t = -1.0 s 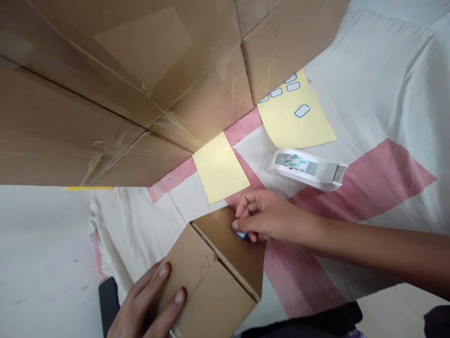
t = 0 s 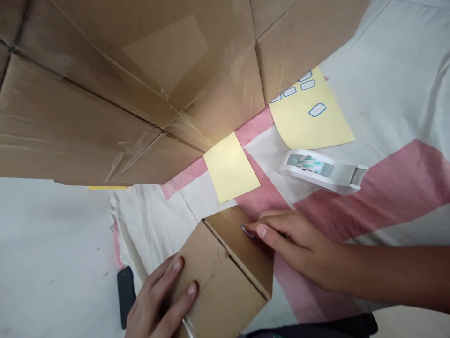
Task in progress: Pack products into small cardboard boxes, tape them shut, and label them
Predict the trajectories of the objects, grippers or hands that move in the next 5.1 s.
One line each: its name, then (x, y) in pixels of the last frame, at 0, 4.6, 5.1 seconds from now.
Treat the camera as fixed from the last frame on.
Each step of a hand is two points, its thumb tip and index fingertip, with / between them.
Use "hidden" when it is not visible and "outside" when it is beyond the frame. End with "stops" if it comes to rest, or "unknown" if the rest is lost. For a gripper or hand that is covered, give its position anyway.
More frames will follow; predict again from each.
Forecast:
small cardboard box: hidden outside (229, 243)
blue-bordered white label sticker: (247, 231) hidden outside
right hand: (255, 223)/(267, 253) outside unknown

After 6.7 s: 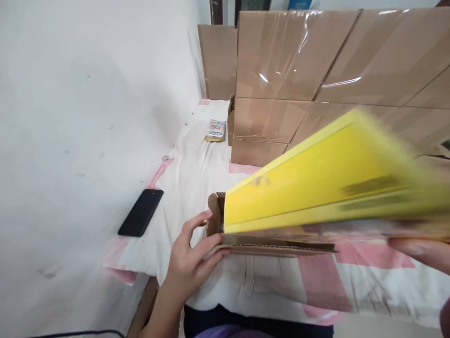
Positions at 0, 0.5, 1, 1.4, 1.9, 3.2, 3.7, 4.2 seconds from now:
small cardboard box: (271, 239) (264, 238) (270, 246) (276, 253) (279, 256) (273, 252) (273, 248) (272, 243)
yellow product carton: hidden (263, 220) (258, 242) (262, 235) (274, 234) hidden hidden hidden
left hand: (221, 245)/(222, 237) (223, 252)/(227, 252) (225, 258)/(228, 258) (226, 254)/(231, 249) (231, 251)/(236, 233) (265, 248)/(259, 220) (260, 244)/(257, 218) (259, 246)/(256, 219)

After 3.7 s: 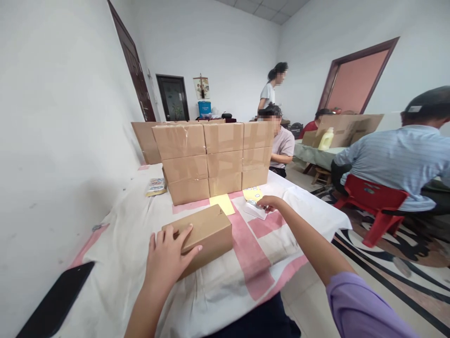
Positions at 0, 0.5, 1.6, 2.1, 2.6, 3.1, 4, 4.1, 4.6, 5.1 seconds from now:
strip of clear tape: hidden hidden hidden hidden hidden hidden (268, 213) (269, 213) (225, 212) (204, 217)
left hand: (195, 244)/(189, 226) (195, 245)/(189, 227) (195, 245)/(189, 227) (197, 245)/(189, 228) (197, 245)/(188, 228) (196, 245)/(188, 228) (191, 246)/(185, 229) (186, 247)/(182, 233) (204, 244)/(195, 230) (204, 243)/(194, 231)
right hand: (255, 205)/(257, 206) (260, 205)/(263, 205) (262, 208)/(269, 211) (264, 208)/(271, 211) (264, 208)/(270, 212) (263, 210)/(271, 211) (265, 210)/(275, 212) (267, 209)/(276, 213) (228, 217)/(232, 218) (210, 222)/(204, 216)

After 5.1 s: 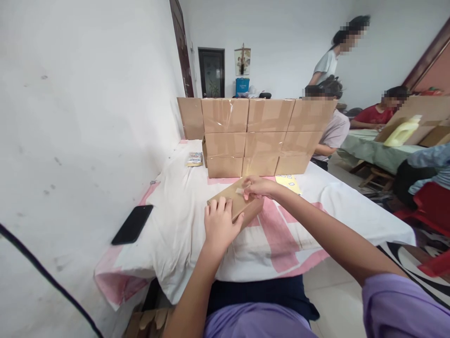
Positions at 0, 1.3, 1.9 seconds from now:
right hand: (247, 197)/(240, 191) (237, 196)/(238, 196) (249, 203)/(234, 195)

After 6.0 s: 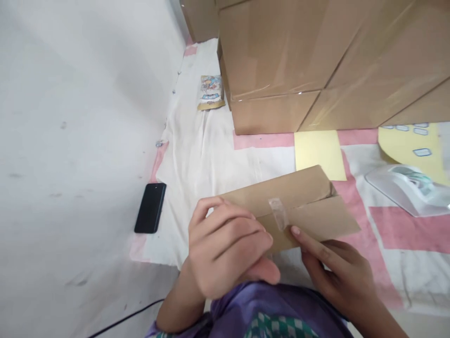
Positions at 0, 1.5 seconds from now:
small cardboard box: (288, 214) (326, 213)
right hand: (306, 246)/(297, 226) outside

